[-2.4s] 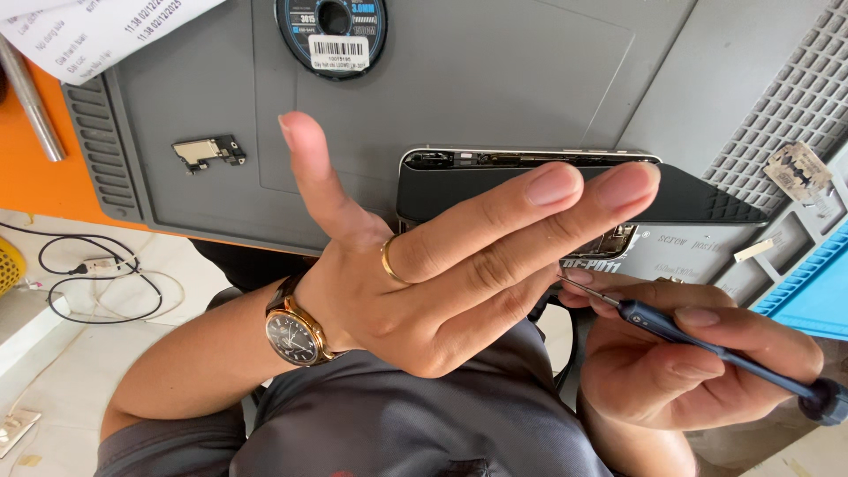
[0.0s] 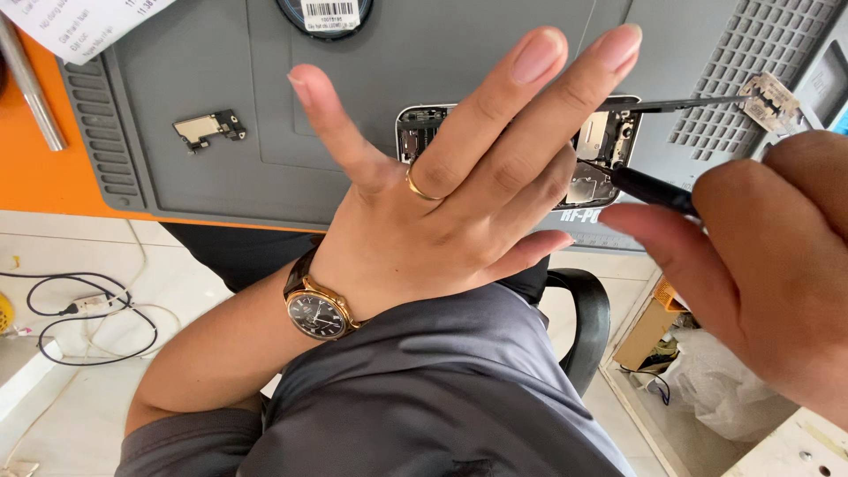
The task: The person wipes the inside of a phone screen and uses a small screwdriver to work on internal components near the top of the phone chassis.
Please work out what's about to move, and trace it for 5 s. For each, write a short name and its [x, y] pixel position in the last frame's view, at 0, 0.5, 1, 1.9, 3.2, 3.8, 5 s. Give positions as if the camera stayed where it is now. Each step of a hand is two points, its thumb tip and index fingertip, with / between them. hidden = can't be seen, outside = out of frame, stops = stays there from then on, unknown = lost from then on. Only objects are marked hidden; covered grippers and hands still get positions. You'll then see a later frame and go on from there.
dark blue precision screwdriver: hidden hidden hidden [797, 222] [736, 267] [729, 268] [693, 219]
black phone screen panel: [556, 111] [548, 121] [540, 130] [552, 120] [552, 123] [547, 123] [556, 123]
left hand: [562, 155]/[549, 137] [563, 170]/[548, 144] [577, 206]/[528, 159] [604, 229]/[562, 151] [592, 197]/[556, 152] [579, 173]/[553, 154] [579, 177]/[595, 79]

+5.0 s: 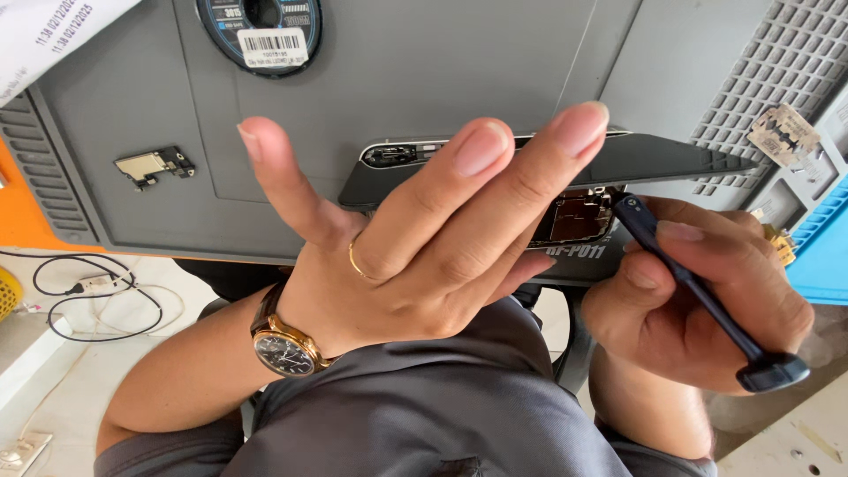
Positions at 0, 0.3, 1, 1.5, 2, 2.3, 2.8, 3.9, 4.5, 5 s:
dark blue precision screwdriver: [689, 278] [699, 256] [655, 174] [673, 272] [692, 379] [560, 387] [482, 289] [469, 278] [474, 270] [498, 272]
black phone screen panel: [537, 170] [528, 174] [507, 198] [514, 191] [493, 207] [485, 173] [467, 164] [464, 160] [470, 163] [452, 161]
left hand: [559, 236]/[585, 120] [510, 207]/[510, 226] [505, 249]/[503, 262] [475, 224]/[535, 224] [477, 262]/[449, 253] [424, 206]/[459, 149] [359, 182]/[434, 113] [342, 188]/[454, 123] [332, 207]/[450, 133] [314, 191]/[442, 105]
right hand: [652, 260]/[677, 234] [656, 226]/[695, 214] [620, 186]/[725, 224] unknown

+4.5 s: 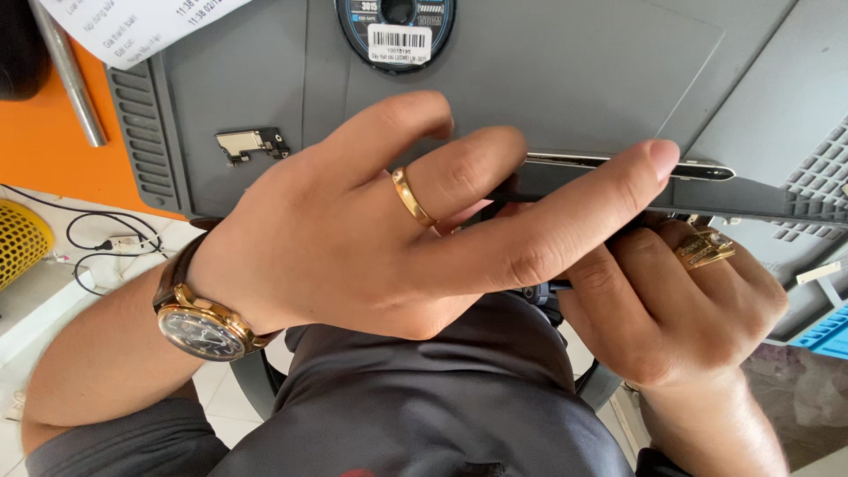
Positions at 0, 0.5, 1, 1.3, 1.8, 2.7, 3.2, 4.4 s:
dark blue precision screwdriver: [554, 288] [577, 293] [565, 294] [565, 288] [566, 291] [559, 296] [561, 299] [572, 300]
black phone screen panel: [623, 187] [606, 183] [602, 178] [598, 178] [590, 171] [577, 157] stops
left hand: [478, 214]/[586, 152] [464, 196]/[584, 123] [465, 199]/[586, 128] [451, 195]/[608, 124] [449, 189]/[592, 118] [476, 180]/[644, 131] [489, 181]/[650, 137] [464, 185]/[648, 131]
right hand: [630, 245]/[596, 259] [656, 265]/[588, 236] [647, 254]/[590, 247] [660, 257]/[575, 215] [651, 258]/[583, 225] [587, 224]/[605, 267] [588, 244]/[603, 267] [607, 223]/[607, 247]

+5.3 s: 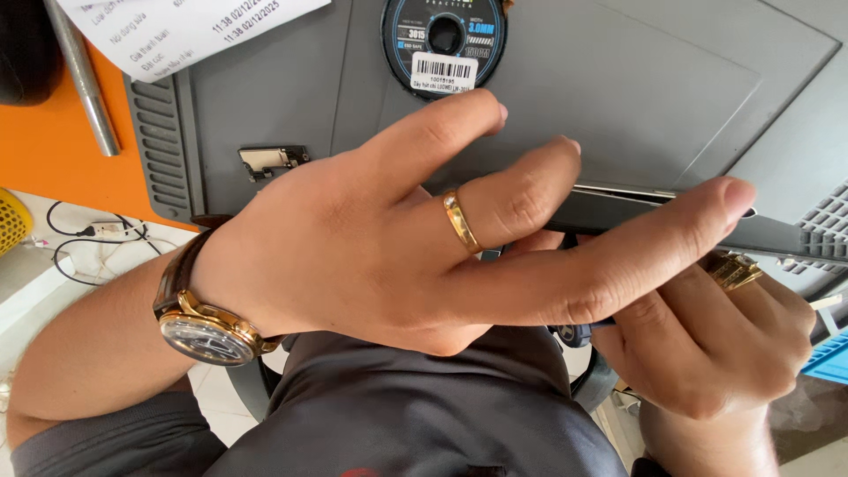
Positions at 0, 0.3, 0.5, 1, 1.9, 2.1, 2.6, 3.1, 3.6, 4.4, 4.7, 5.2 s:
dark blue precision screwdriver: [588, 327] [585, 332] [579, 340] [580, 344] [585, 327] [589, 325] [592, 332] [567, 337] [567, 336] [574, 329] stops
black phone screen panel: [629, 217] [636, 219] [639, 218] [646, 227] [645, 221] [647, 217] [647, 215] [658, 219] [655, 216] [645, 216] [694, 249] [668, 202]
left hand: [537, 235]/[709, 189] [537, 239]/[711, 196] [522, 235]/[691, 190] [512, 233]/[676, 190] [556, 243]/[715, 203] [552, 242]/[709, 203] [553, 240]/[705, 203] [539, 253]/[687, 215] [557, 253]/[701, 222] [542, 252]/[692, 195] [607, 286]/[659, 261] [619, 183]/[717, 156]
right hand: [607, 245]/[628, 279] [604, 241]/[627, 268] [608, 240]/[640, 286] [634, 264]/[651, 302] [641, 258]/[647, 304] [647, 265]/[639, 282] [595, 252]/[630, 297] [576, 252]/[637, 303] [629, 263]/[629, 282] [611, 261]/[618, 279] [606, 254]/[618, 285] [613, 254]/[602, 267]

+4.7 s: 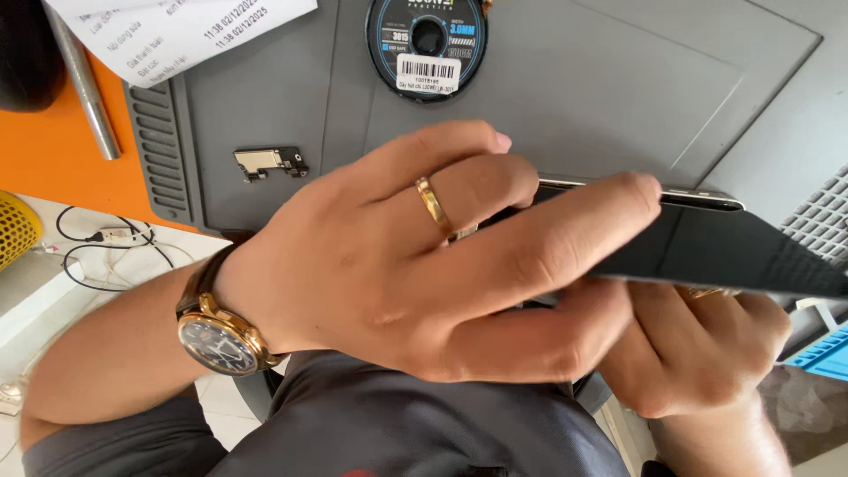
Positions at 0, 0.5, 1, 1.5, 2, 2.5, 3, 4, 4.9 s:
dark blue precision screwdriver: [562, 325] [560, 322] [551, 341] [547, 337] [554, 333] [561, 330] [559, 328] hidden [554, 333]
black phone screen panel: [662, 244] [639, 199] [631, 206] [627, 201] stops
left hand: [580, 281]/[632, 256] [593, 181]/[684, 153] [620, 204]/[707, 181] [621, 199]/[703, 176] [619, 211]/[708, 181] [591, 210]/[704, 179] [596, 206]/[700, 175] [634, 203]/[705, 176] [624, 194]/[718, 165]
right hand: [594, 252]/[607, 283] [598, 252]/[590, 266] [642, 240]/[614, 291] [629, 237]/[614, 283] [620, 246]/[616, 301] [611, 259]/[615, 305] [593, 257]/[605, 283] [634, 241]/[609, 273] [586, 256]/[603, 283]

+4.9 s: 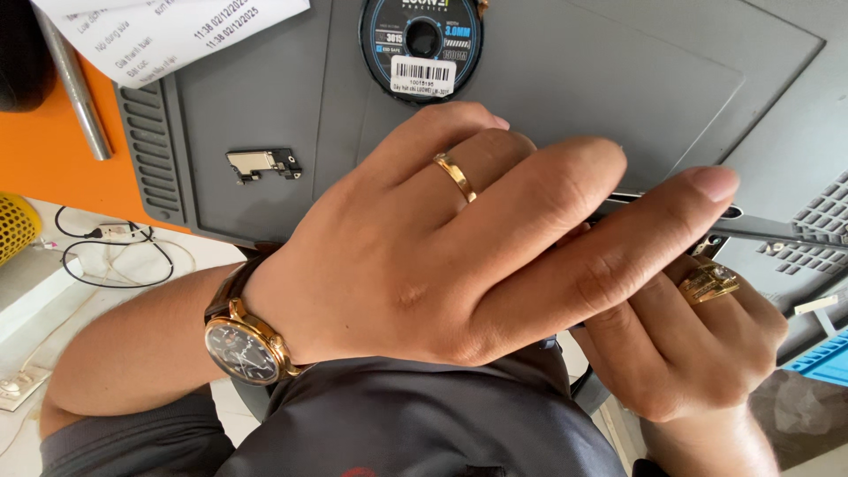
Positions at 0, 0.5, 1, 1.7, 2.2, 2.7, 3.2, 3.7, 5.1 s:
dark blue precision screwdriver: [553, 339] [559, 331] [559, 337] [558, 336] [557, 338] [571, 342] [585, 347] [574, 318] [556, 332]
black phone screen panel: [623, 211] [623, 210] [628, 210] [631, 211] [630, 213] [637, 232] [642, 238] [629, 233] [609, 225]
left hand: [624, 205]/[719, 178] [602, 197]/[708, 175] [608, 202]/[712, 181] [611, 199]/[715, 178] [562, 190]/[707, 184] [567, 225]/[695, 215] [555, 197]/[703, 213] [525, 203]/[700, 207] [589, 207]/[683, 200]
right hand: [586, 263]/[603, 289] [600, 254]/[603, 299] [602, 258]/[600, 287] [587, 260]/[599, 287] [589, 251]/[602, 294] [595, 259]/[610, 299] [608, 334]/[607, 279] [608, 278]/[611, 289] [570, 324]/[609, 325]

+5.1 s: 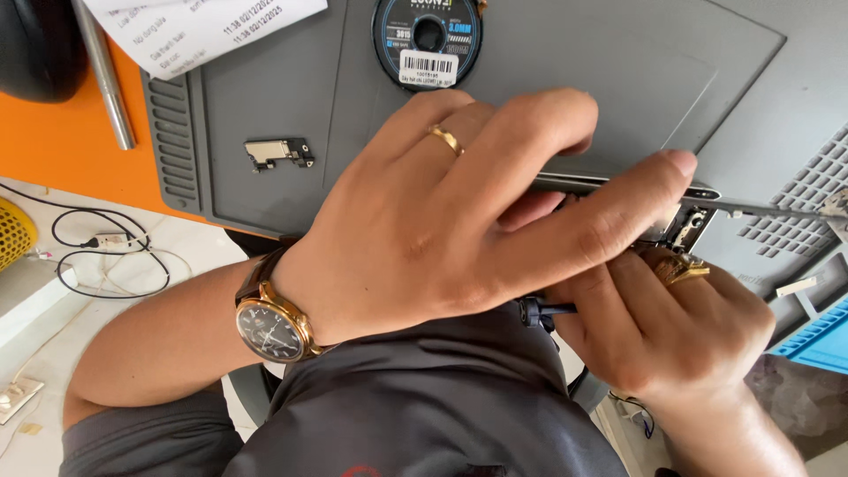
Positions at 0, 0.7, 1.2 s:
dark blue precision screwdriver: [556, 310] [581, 303] [592, 315]
left hand: [584, 177]/[667, 164] [620, 188]/[671, 187] [458, 215]/[661, 206]
right hand: [570, 299]/[606, 304] [655, 269]/[602, 255] [644, 268]/[621, 281]

